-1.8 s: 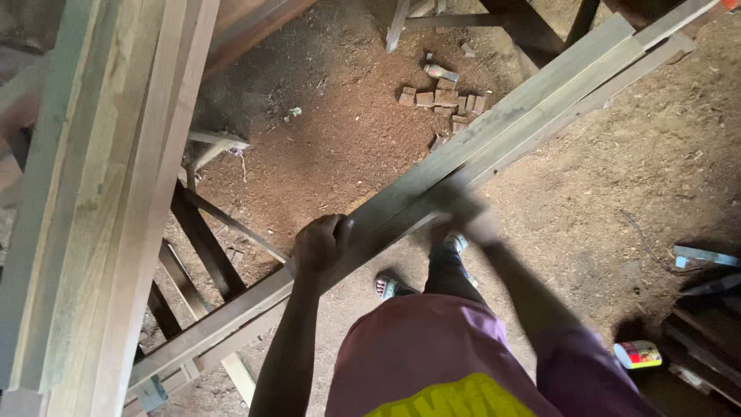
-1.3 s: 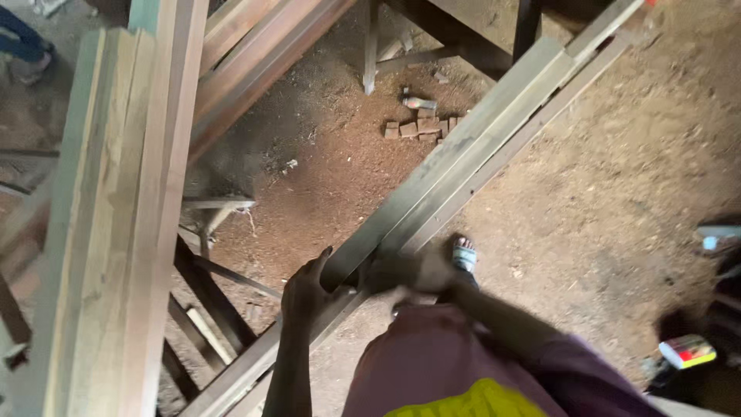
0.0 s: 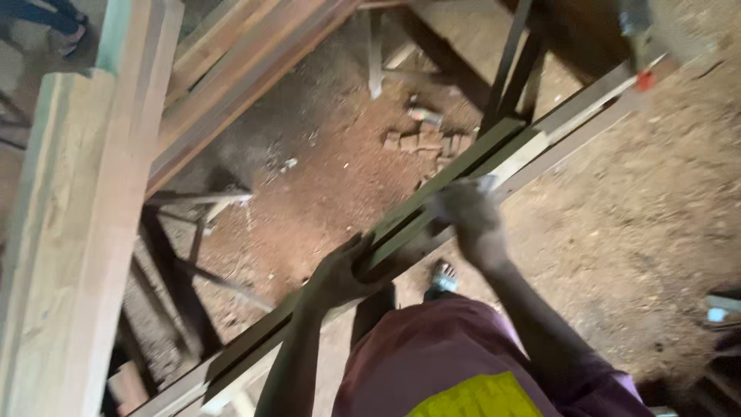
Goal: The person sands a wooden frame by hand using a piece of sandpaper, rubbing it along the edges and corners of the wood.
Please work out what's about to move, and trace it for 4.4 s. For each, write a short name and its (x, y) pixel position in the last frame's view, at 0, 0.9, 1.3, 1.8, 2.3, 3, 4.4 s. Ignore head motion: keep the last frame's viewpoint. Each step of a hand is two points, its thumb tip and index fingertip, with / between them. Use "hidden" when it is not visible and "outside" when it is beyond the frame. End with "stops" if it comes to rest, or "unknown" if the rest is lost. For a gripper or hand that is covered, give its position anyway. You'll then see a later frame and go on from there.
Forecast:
folded piece of sandpaper: (457, 197) (418, 215) (402, 233) (431, 232) (510, 145) (482, 162) (512, 147)
left hand: (383, 285)/(366, 229) (380, 259)/(375, 236) (386, 259)/(376, 233) (384, 262)/(375, 233) (387, 263)/(375, 230) (448, 213)/(448, 204) (394, 251)/(374, 240)
right hand: (466, 210)/(449, 197) (426, 230)/(408, 217) (426, 241)/(408, 225) (440, 258)/(428, 239) (514, 162)/(516, 142) (486, 174)/(474, 162) (516, 153)/(509, 139)

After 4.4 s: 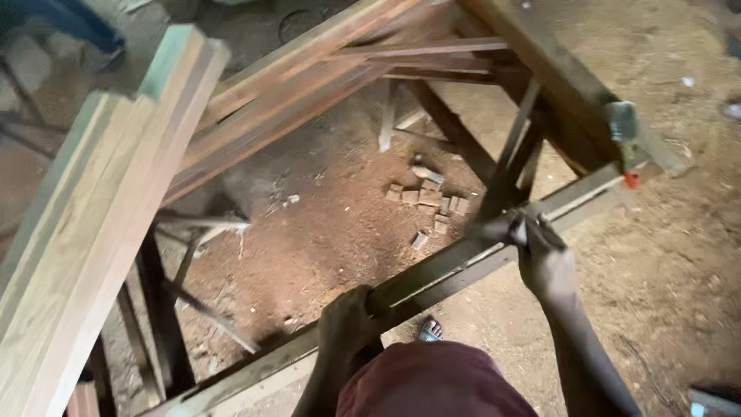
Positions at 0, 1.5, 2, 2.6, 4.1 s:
long grooved wooden frame piece: (382, 299) (342, 322) (351, 318) (349, 314) (354, 321)
folded piece of sandpaper: (512, 226) (391, 288) (347, 312) (307, 337) (314, 334)
left hand: (391, 308)/(373, 294) (276, 396)/(232, 345) (239, 390)/(225, 376) (235, 385)/(222, 373) (235, 395)/(224, 384)
right hand: (515, 232)/(510, 218) (396, 291)/(391, 284) (353, 327)/(353, 305) (306, 351)/(308, 328) (321, 353)/(319, 330)

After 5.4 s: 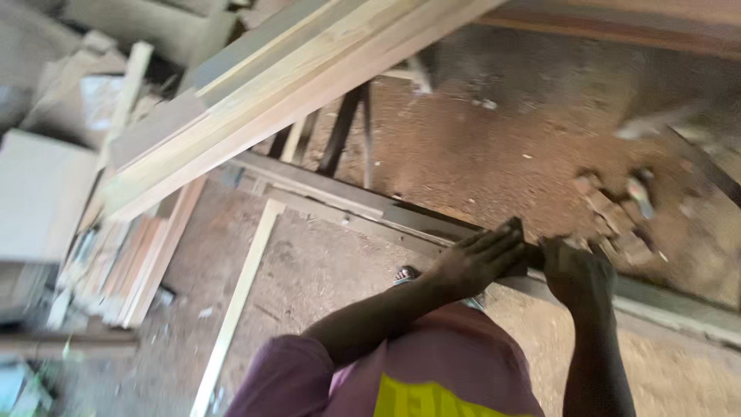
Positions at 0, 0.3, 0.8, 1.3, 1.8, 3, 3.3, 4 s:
folded piece of sandpaper: (511, 246) (395, 208) (503, 232) (479, 223) (384, 206) (376, 199) (470, 228) (426, 210)
left hand: (485, 264)/(505, 237) (424, 236)/(430, 210) (484, 263)/(497, 239) (470, 242)/(472, 216) (420, 228)/(425, 203) (392, 217)/(393, 192) (449, 245)/(465, 225) (431, 225)/(441, 203)
right hand: (540, 240)/(548, 244) (536, 239)/(556, 271) (538, 230)/(549, 259) (518, 247)/(528, 228) (511, 254)/(531, 231) (503, 259)/(529, 233) (514, 258)/(529, 234) (512, 254)/(528, 225)

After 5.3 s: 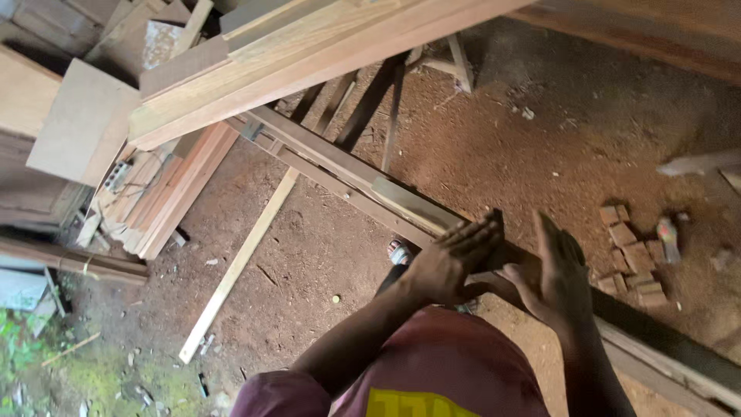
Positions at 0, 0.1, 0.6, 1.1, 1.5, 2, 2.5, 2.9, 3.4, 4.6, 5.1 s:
long grooved wooden frame piece: (556, 280) (556, 280) (556, 280) (594, 329) (573, 331) (600, 341) (606, 348) (606, 347) (603, 335) (603, 346) (618, 351)
folded piece of sandpaper: (491, 232) (489, 236) (409, 211) (541, 271) (623, 341) (642, 341) outside outside (685, 375) outside outside
left hand: (486, 281)/(491, 231) (483, 292)/(494, 236) (425, 256)/(428, 203) (430, 261)/(448, 220) (417, 265)/(432, 215) (533, 285)/(545, 255) (621, 331)/(615, 309) (630, 352)/(610, 322) (616, 344)/(600, 322) (626, 347)/(608, 317) (637, 354)/(622, 326)
right hand: (508, 260)/(534, 211) (504, 261)/(528, 219) (436, 229)/(472, 193) (505, 256)/(527, 258) (577, 299)/(604, 296) (587, 326)/(646, 311) (724, 393)/outside outside (626, 358)/(692, 347) outside outside

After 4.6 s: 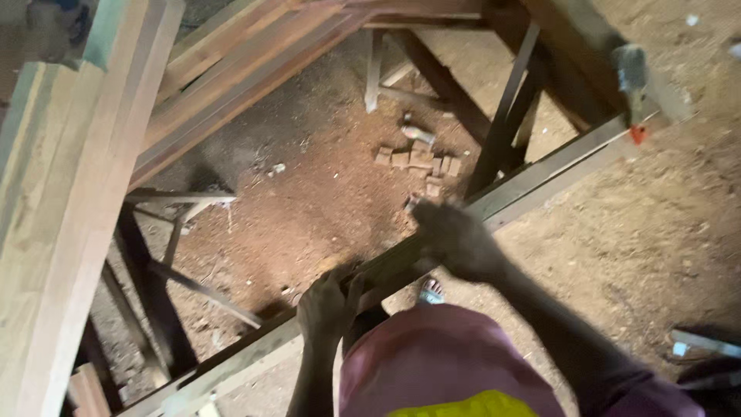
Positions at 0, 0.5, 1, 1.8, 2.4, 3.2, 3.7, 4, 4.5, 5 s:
long grooved wooden frame piece: (361, 287) (364, 283) (360, 283) (363, 283) (361, 284) (373, 266) (379, 265) (380, 263) (381, 270) (368, 275)
folded piece of sandpaper: (426, 220) (430, 215) (528, 178) (483, 196) (511, 179) (481, 209) (480, 210) (515, 198) (524, 205) (430, 254)
left hand: (362, 277)/(348, 269) (363, 277)/(351, 268) (377, 294)/(355, 262) (380, 293)/(353, 273) (377, 293)/(358, 265) (377, 279)/(372, 258) (404, 301)/(383, 235) (400, 284)/(385, 229) (404, 286)/(388, 231) (402, 295)/(371, 224)
right hand: (435, 228)/(435, 213) (419, 247)/(415, 204) (506, 192)/(512, 172) (503, 197)/(490, 188) (522, 186)/(513, 175) (468, 231)/(477, 204) (485, 227)/(482, 220) (520, 213)/(515, 196) (514, 214)/(517, 211) (423, 278)/(417, 256)

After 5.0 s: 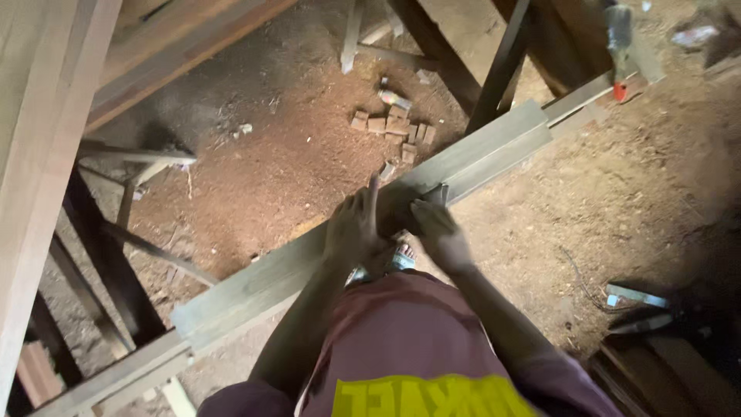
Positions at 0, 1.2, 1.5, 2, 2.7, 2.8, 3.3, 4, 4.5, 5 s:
long grooved wooden frame piece: (370, 222) (384, 213) (385, 213) (385, 214) (392, 203) (389, 206) (385, 211) (392, 204) (388, 200) (389, 196)
folded piece of sandpaper: (428, 204) (448, 196) (470, 187) (471, 179) (519, 149) (508, 160) (507, 156) (391, 222) (416, 211) (379, 232)
left hand: (404, 242)/(373, 171) (399, 173)/(389, 177) (402, 174)/(391, 180) (397, 173)/(385, 184) (400, 168)/(390, 174) (398, 168)/(386, 180) (397, 170)/(386, 179) (396, 164)/(403, 153) (407, 145)/(399, 156) (367, 177)/(346, 166)
right hand: (421, 227)/(417, 205) (464, 188)/(451, 175) (474, 189)/(462, 174) (489, 182)/(475, 168) (520, 151)/(514, 136) (503, 160)/(497, 146) (512, 164)/(507, 148) (401, 234)/(390, 226) (418, 212)/(411, 198) (379, 262)/(369, 248)

